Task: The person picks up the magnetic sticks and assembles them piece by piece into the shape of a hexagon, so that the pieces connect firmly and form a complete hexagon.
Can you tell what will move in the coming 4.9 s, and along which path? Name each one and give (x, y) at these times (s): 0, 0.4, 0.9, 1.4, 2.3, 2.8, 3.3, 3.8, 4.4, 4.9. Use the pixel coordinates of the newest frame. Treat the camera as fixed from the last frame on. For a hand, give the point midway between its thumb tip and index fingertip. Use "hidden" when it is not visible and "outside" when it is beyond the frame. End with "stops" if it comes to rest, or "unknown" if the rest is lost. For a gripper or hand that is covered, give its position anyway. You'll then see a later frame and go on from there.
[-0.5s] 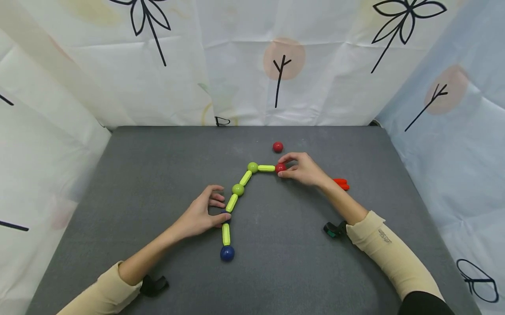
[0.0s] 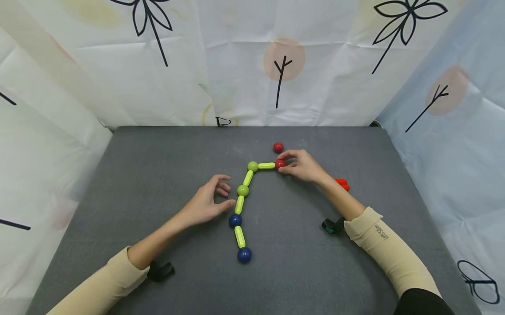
red magnetic stick: (342, 182) (342, 182) (342, 182) (339, 183) (328, 168) (297, 162) (290, 161) (288, 159) (284, 157) (282, 155)
red magnetic ball: (279, 148) (279, 148) (279, 148) (279, 148) (279, 148) (279, 148) (279, 148) (279, 148) (280, 147) (297, 147)
left hand: (232, 191) (254, 163) (275, 164) (278, 166) (279, 163) (278, 161) (279, 161) (279, 160) (277, 158) (277, 156)
right hand: (278, 166) (281, 166) (297, 166) (330, 174) (326, 168) (293, 161) (288, 159) (289, 145) (276, 148) (292, 147)

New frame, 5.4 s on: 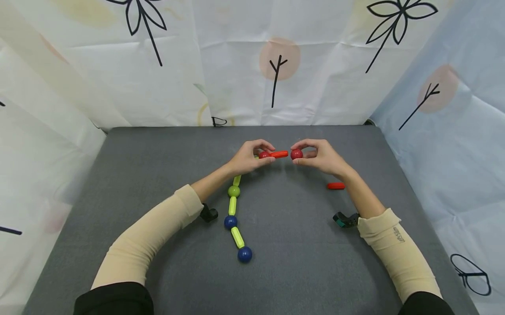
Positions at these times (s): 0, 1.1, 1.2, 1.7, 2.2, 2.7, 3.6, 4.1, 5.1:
red magnetic stick: (279, 155) (278, 157) (278, 156) (278, 160) (279, 166) (279, 169) (277, 175) (276, 180) (268, 185)
red magnetic stick: (336, 186) (336, 186) (336, 186) (336, 186) (336, 185) (327, 182) (307, 184) (303, 189) (287, 208)
red magnetic ball: (297, 155) (293, 154) (293, 155) (291, 161) (293, 167) (292, 171) (292, 179) (289, 183) (278, 195)
left hand: (273, 156) (283, 156) (285, 156) (290, 160) (291, 168) (290, 172) (289, 178) (287, 181) (233, 198)
right hand: (293, 156) (295, 154) (295, 155) (301, 160) (328, 180) (322, 185) (301, 185) (299, 190) (285, 207)

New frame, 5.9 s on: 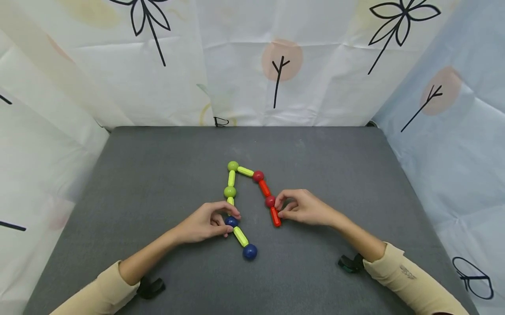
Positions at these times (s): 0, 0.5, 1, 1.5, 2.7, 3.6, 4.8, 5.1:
chain of lime magnetic sticks and colored balls: (230, 192) (233, 191) (233, 187) (235, 185) (240, 187) stops
red magnetic stick: (264, 189) (263, 189) (262, 187) (264, 187) (278, 179) (283, 170) stops
red magnetic stick: (275, 217) (272, 218) (268, 215) (266, 218) (282, 207) (290, 193) stops
red magnetic ball: (271, 202) (269, 203) (267, 203) (267, 204) (284, 193) (290, 181) stops
left hand: (235, 225) (247, 230) (248, 226) (247, 220) (247, 165) (252, 166) (248, 163) (250, 158)
right hand: (277, 214) (268, 219) (264, 219) (263, 221) (273, 173) (280, 167) (278, 181) (277, 172)

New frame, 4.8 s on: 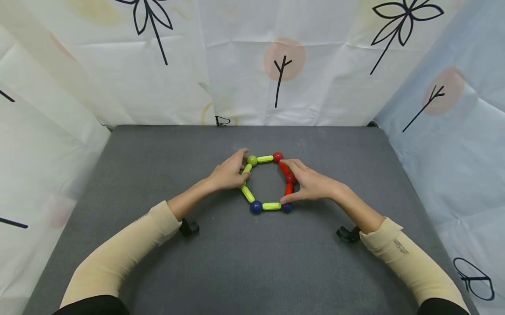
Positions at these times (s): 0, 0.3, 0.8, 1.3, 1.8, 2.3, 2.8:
left hand: (250, 162) (252, 158) (250, 155) (250, 160) (254, 160) (261, 179) (259, 182)
right hand: (279, 180) (278, 172) (280, 175) (279, 173) (281, 169) (281, 182) (281, 187)

